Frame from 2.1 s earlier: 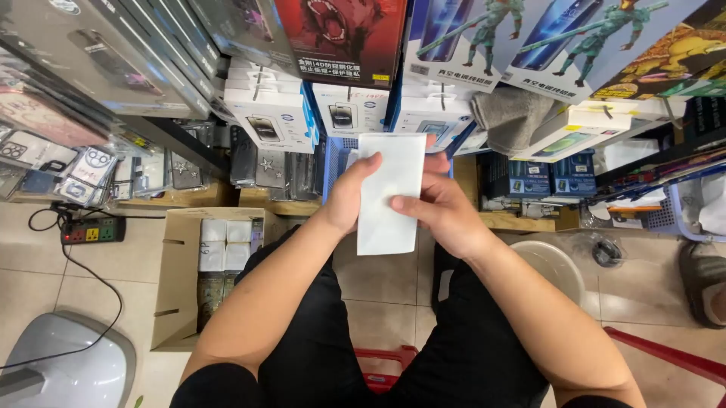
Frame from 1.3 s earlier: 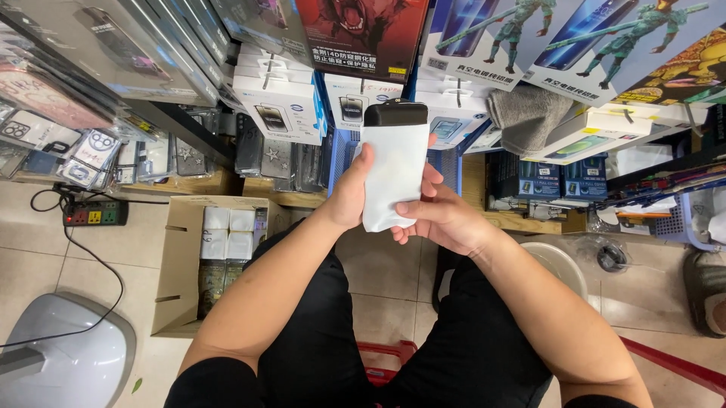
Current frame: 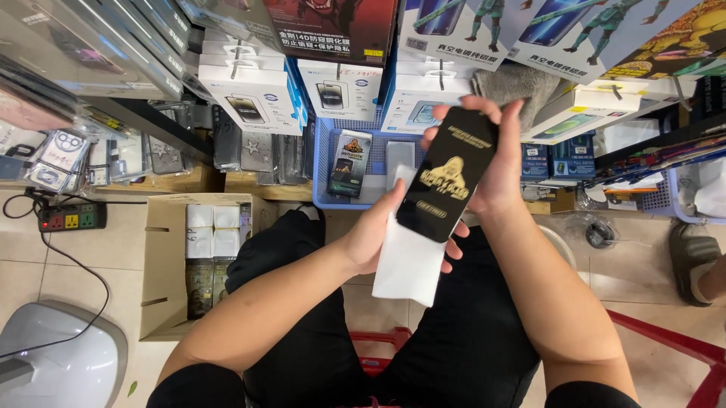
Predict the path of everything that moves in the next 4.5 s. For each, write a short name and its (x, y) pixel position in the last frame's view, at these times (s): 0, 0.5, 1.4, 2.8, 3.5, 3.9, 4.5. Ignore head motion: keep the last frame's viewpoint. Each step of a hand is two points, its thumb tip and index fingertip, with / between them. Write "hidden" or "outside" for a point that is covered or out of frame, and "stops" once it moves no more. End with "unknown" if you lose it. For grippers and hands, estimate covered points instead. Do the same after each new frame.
white paper sleeve: (411, 247) (381, 276) (380, 265) (314, 176) (345, 186) (363, 190) (334, 192)
black screen protector with gold gorilla logo: (448, 175) (408, 210) (411, 217) (347, 168) (370, 188) (386, 201) (361, 178)
left hand: (404, 177)/(461, 213) (388, 169)/(435, 178) (395, 165)/(447, 179) (308, 124)/(373, 121) (341, 147)/(401, 146) (367, 161)/(409, 167) (318, 136)/(389, 132)
right hand: (519, 104)/(465, 101) (445, 151)/(416, 148) (444, 179)/(411, 158) (365, 259)/(340, 206) (381, 236)/(355, 185) (420, 192)/(409, 123) (360, 257)/(332, 209)

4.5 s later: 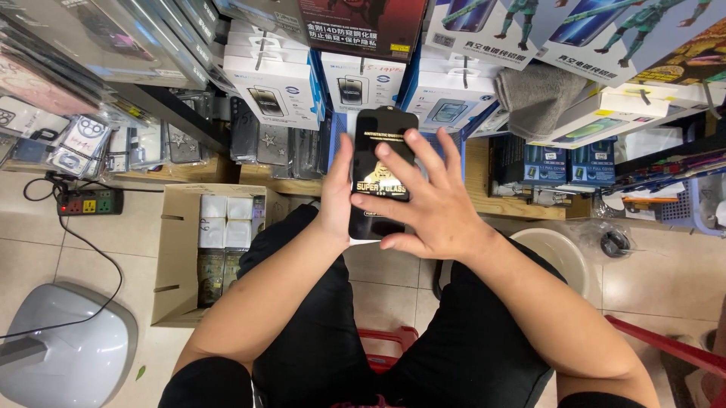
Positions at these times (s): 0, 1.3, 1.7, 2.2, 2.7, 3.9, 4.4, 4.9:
white paper sleeve: (354, 187) (363, 188) (370, 188) (378, 187) (362, 187) (343, 196) (357, 216) (362, 220)
black screen protector with gold gorilla logo: (381, 175) (389, 182) (404, 205) (406, 201) (398, 185) (349, 145) (348, 152) (354, 155)
left hand: (341, 131)/(412, 130) (365, 141)/(422, 147) (385, 159)/(428, 158) (395, 171)/(430, 155) (372, 155)/(416, 143) (295, 111)/(351, 91) (294, 121)/(330, 85) (302, 121)/(347, 94)
right hand: (378, 253)/(352, 203) (383, 247)/(357, 190) (409, 224)/(393, 154) (424, 205)/(422, 131) (422, 194)/(432, 118) (390, 276)/(369, 214) (403, 265)/(386, 208) (397, 271)/(385, 217)

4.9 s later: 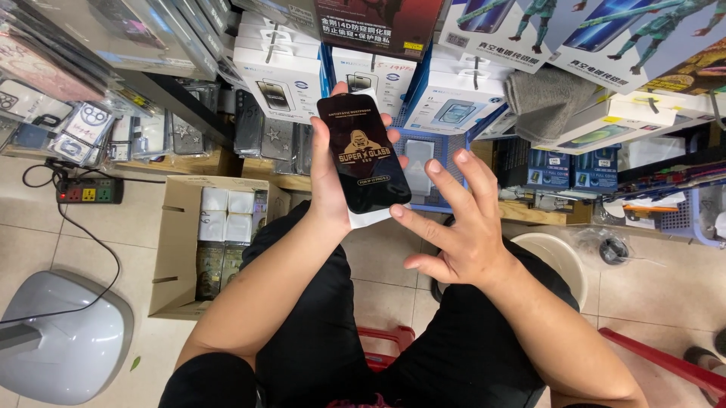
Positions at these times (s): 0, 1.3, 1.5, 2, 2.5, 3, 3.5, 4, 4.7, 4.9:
white paper sleeve: (368, 218) (420, 196) (415, 176) (401, 155) (387, 174) (393, 176) (394, 178) (394, 177) (415, 180) (416, 164)
black screen protector with gold gorilla logo: (363, 152) (434, 213) (432, 194) (457, 182) (481, 184) (484, 183) (483, 181) (483, 182) (487, 178) (520, 160)
left hand: (312, 116)/(358, 90) (453, 237)/(456, 154) (453, 217)/(427, 124) (410, 171)/(405, 111) (379, 145)/(405, 120) (383, 143)/(418, 138) (383, 144)/(419, 140) (383, 144)/(419, 143) (416, 163)/(418, 168) (410, 164)/(420, 166)
right hand: (403, 269)/(393, 215) (471, 226)/(446, 161) (449, 205)/(467, 130) (503, 152)/(459, 118) (548, 155)/(478, 120) (546, 151)/(480, 117) (549, 146)/(480, 116) (548, 149)/(483, 113) (546, 171)/(520, 111) (588, 158)/(597, 109)

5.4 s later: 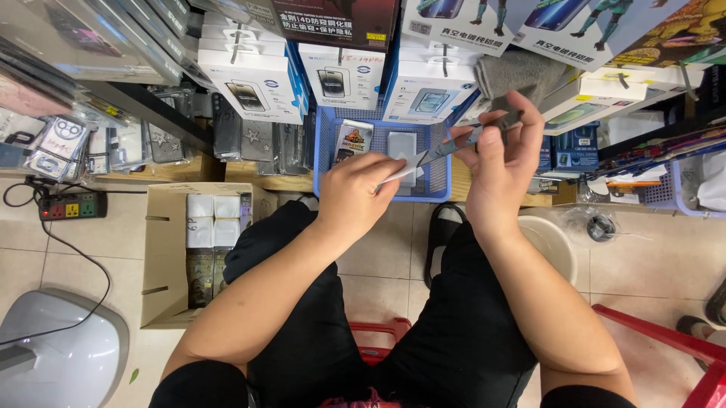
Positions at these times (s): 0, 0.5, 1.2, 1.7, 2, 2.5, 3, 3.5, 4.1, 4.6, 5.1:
white paper sleeve: (395, 176) (388, 186) (362, 176) (385, 180) (402, 195) (377, 184) (382, 174) (351, 162) (348, 156) stops
black screen protector with gold gorilla logo: (467, 139) (405, 142) hidden hidden hidden hidden hidden hidden hidden hidden hidden
left hand: (396, 168)/(407, 165) (401, 163)/(402, 165) (342, 124)/(347, 148) (371, 144)/(369, 160) (398, 162)/(385, 182) (364, 136)/(366, 160) (334, 120)/(341, 124) (407, 271)/(400, 251) (408, 266)/(399, 249) (407, 272)/(404, 248) (403, 257)/(397, 236)
right hand: (493, 130)/(511, 100) (415, 169)/(415, 132) (352, 227)/(361, 247) (373, 189)/(368, 204) (428, 154)/(420, 170) (409, 156)/(404, 171) (390, 168)/(386, 171) (363, 160)/(365, 157) (383, 159)/(410, 150) (389, 164)/(421, 152) (392, 160)/(405, 155)

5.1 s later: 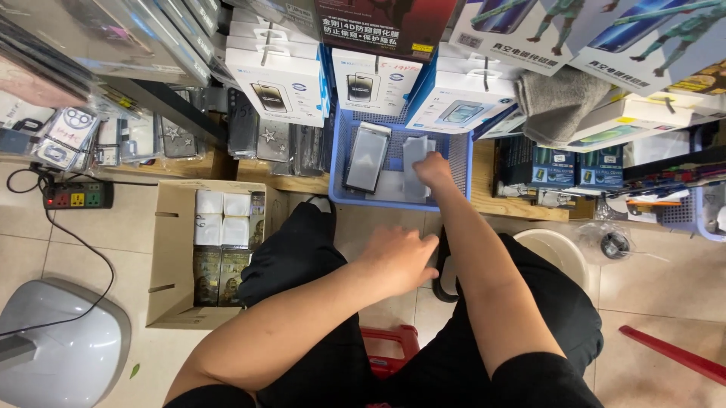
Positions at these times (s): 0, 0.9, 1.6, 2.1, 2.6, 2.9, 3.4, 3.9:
white paper sleeve: (416, 167) (471, 344) (457, 381) outside outside outside outside outside
black screen protector with gold gorilla logo: hidden hidden (425, 186) (493, 259) (512, 249) (438, 301) (429, 313) (416, 305)
left hand: (434, 273)/(426, 249) (450, 228)/(470, 240) (410, 235)/(467, 256) (452, 291)/(503, 304) (446, 318)/(495, 329) (412, 269)/(475, 297) (409, 264)/(460, 279) (397, 261)/(450, 273)
right hand: (413, 166)/(426, 161) (409, 272)/(407, 287) (423, 284)/(407, 273) (540, 258)/(474, 194) (616, 206)/(539, 176) (494, 242)/(434, 226) (483, 251)/(440, 239) (453, 315)/(447, 253)

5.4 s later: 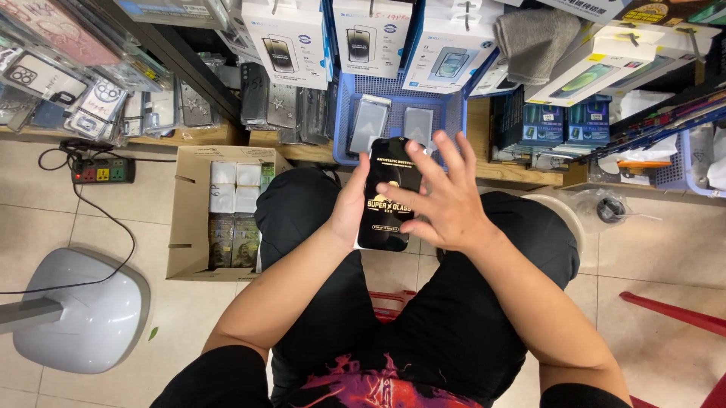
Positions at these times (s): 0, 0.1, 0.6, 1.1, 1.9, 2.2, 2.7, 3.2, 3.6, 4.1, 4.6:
white paper sleeve: (358, 238) (361, 241) hidden hidden (402, 135) (394, 152) (381, 180) (367, 210) (369, 217) (332, 185) (336, 188)
black screen protector with gold gorilla logo: (389, 195) (395, 199) (385, 187) (389, 196) (375, 177) (389, 194) (402, 215) (396, 197) (395, 197) (350, 156) (349, 156)
left hand: (358, 145)/(424, 163) (369, 152)/(425, 162) (354, 145)/(413, 152) (359, 148)/(421, 159) (341, 137)/(405, 148) (360, 151)/(422, 156) (388, 175)/(430, 174) (369, 167)/(420, 169) (374, 157)/(404, 155) (314, 126)/(360, 117) (304, 131)/(319, 100)
right hand: (399, 237)/(378, 189) (412, 225)/(391, 173) (395, 260)/(373, 205) (396, 235)/(377, 185) (365, 281)/(339, 239) (382, 246)/(360, 198) (407, 223)/(393, 163) (424, 204)/(423, 140) (422, 208)/(421, 142) (397, 250)/(381, 192) (386, 269)/(365, 216)

